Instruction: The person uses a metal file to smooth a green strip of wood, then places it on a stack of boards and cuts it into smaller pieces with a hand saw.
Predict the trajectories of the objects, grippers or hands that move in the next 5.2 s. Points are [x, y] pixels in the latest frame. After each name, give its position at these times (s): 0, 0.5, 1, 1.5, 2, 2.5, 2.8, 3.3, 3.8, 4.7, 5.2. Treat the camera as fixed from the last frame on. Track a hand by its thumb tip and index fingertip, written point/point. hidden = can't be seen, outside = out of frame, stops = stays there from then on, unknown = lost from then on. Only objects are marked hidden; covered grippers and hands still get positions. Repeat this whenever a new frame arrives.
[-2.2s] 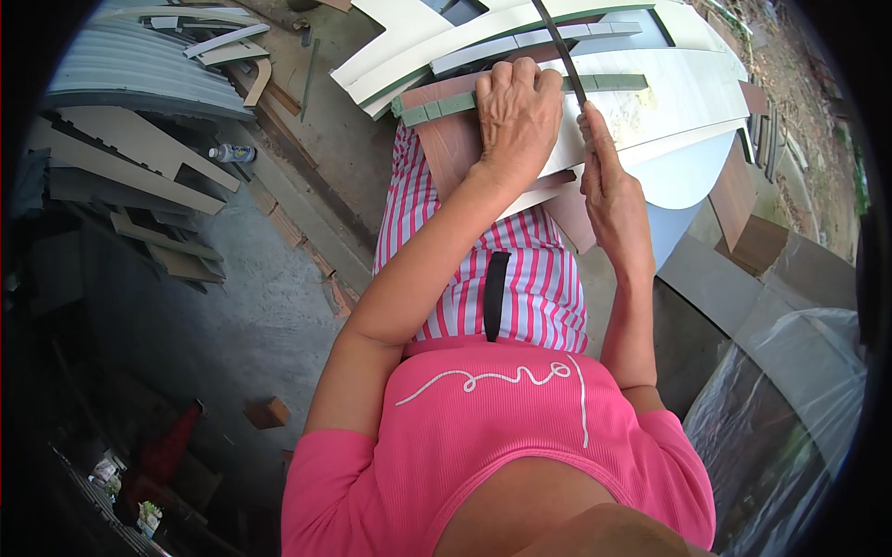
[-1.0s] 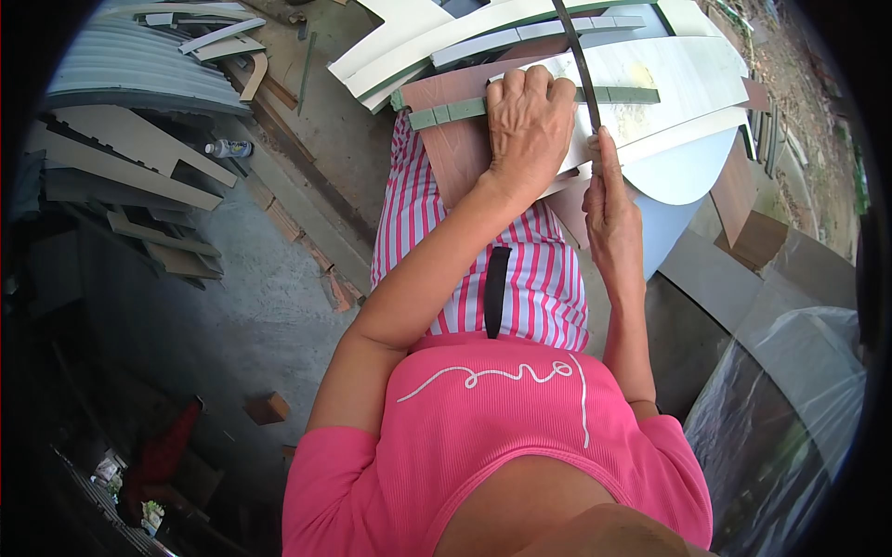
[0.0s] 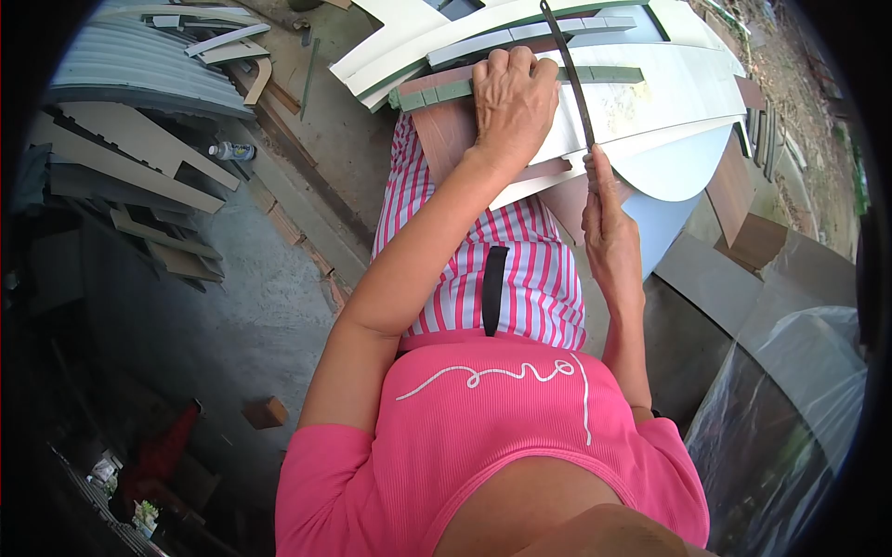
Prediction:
hand saw with thin dark blade: [584, 114] [577, 91] [572, 82] [583, 120] [572, 82] [573, 85] [578, 97] [575, 86] [583, 112] [587, 118] [582, 103]
right hand: [593, 198]/[600, 147] [587, 174]/[588, 125] [581, 163]/[584, 114] [591, 205]/[596, 156] [584, 161]/[586, 111] [583, 162]/[586, 112] [585, 174]/[588, 125] [584, 167]/[587, 117] [590, 196]/[596, 147] [593, 200]/[601, 151] [591, 186]/[597, 138]

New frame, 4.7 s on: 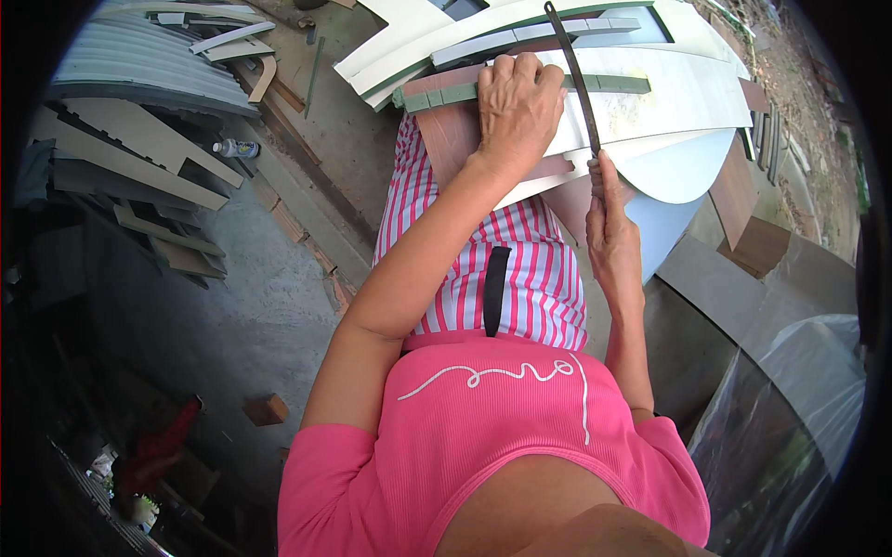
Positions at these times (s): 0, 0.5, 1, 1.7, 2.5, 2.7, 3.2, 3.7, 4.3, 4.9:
hand saw with thin dark blade: [590, 118] [585, 103] [593, 137] [586, 114] [590, 129] [584, 107] stops
right hand: [595, 201]/[604, 152] [594, 187]/[600, 139] [596, 220]/[605, 174] [592, 192]/[601, 146] [599, 213]/[607, 167] [592, 189]/[599, 144] [592, 193]/[600, 147] [589, 196]/[599, 147] [585, 194]/[596, 147] [583, 191]/[596, 146]

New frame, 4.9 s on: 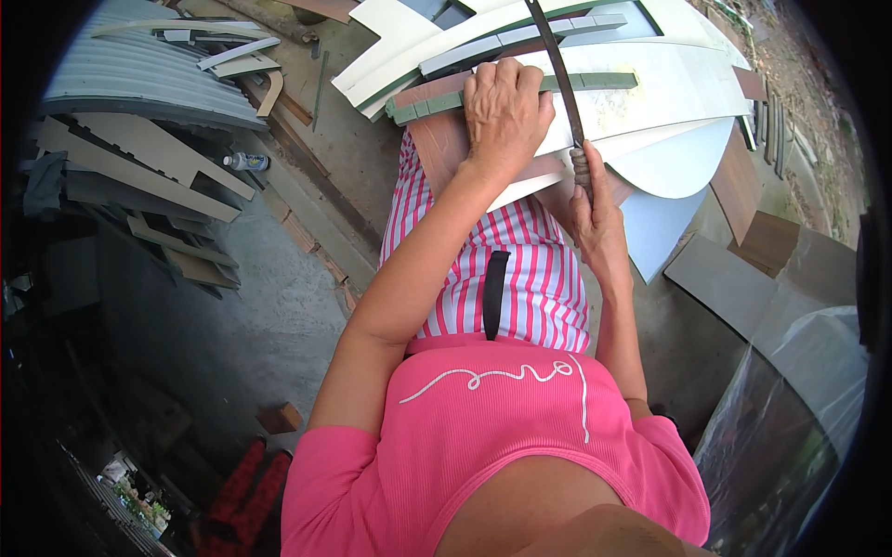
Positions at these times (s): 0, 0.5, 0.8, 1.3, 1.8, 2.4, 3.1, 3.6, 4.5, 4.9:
green notched wood strip: [516, 88] [514, 88] [514, 89] [514, 90] [512, 90] [514, 93] [512, 87] [512, 85] [514, 97] [500, 78]
right hand: [576, 189]/[587, 143] [575, 189]/[587, 144] [574, 189]/[587, 144] [581, 193]/[589, 143] [584, 195]/[590, 143] [592, 194]/[598, 143] [595, 206]/[602, 153] [590, 206]/[596, 157] [577, 180]/[586, 130] [575, 187]/[583, 133]

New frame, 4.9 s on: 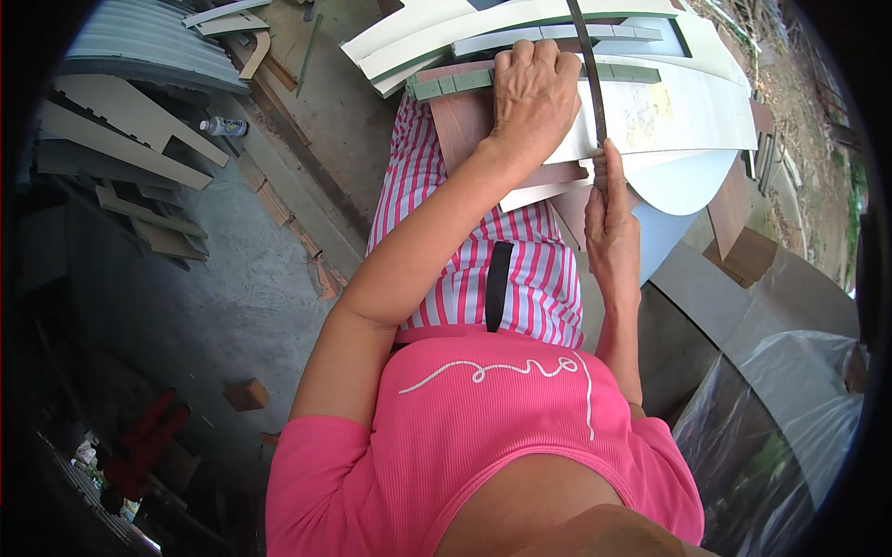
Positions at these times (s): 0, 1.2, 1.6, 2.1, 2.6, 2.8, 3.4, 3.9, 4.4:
hand saw with thin dark blade: [598, 107] [581, 75] [582, 84] [604, 114] [599, 101] [597, 101] [598, 109] [598, 119] [598, 120]
left hand: [566, 84]/[566, 70] [565, 78]/[557, 51] [556, 81]/[551, 60] [554, 82]/[549, 62] [556, 83]/[550, 67] [557, 84]/[550, 68] [566, 87]/[559, 70] stops
right hand: [596, 196]/[613, 144] [586, 158]/[596, 107] [587, 167]/[599, 115] [613, 205]/[624, 152] [602, 187]/[611, 138] [602, 185]/[611, 133] [604, 189]/[613, 138] [601, 198]/[615, 147] [600, 201]/[613, 152]

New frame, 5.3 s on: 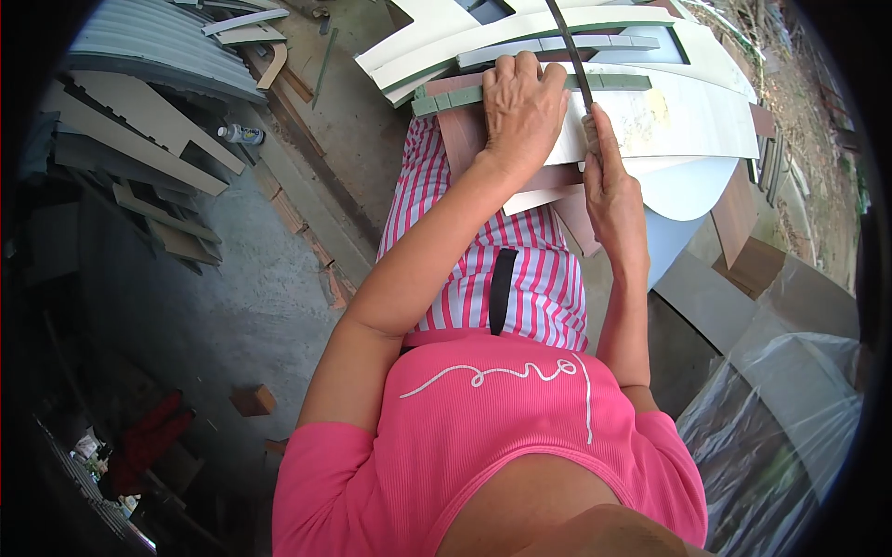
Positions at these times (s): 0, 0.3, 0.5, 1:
hand saw with thin dark blade: [581, 78] [596, 128] [587, 95] [592, 114]
right hand: [592, 164]/[598, 113] [601, 208]/[611, 159] [596, 175]/[605, 125] [599, 196]/[609, 145]

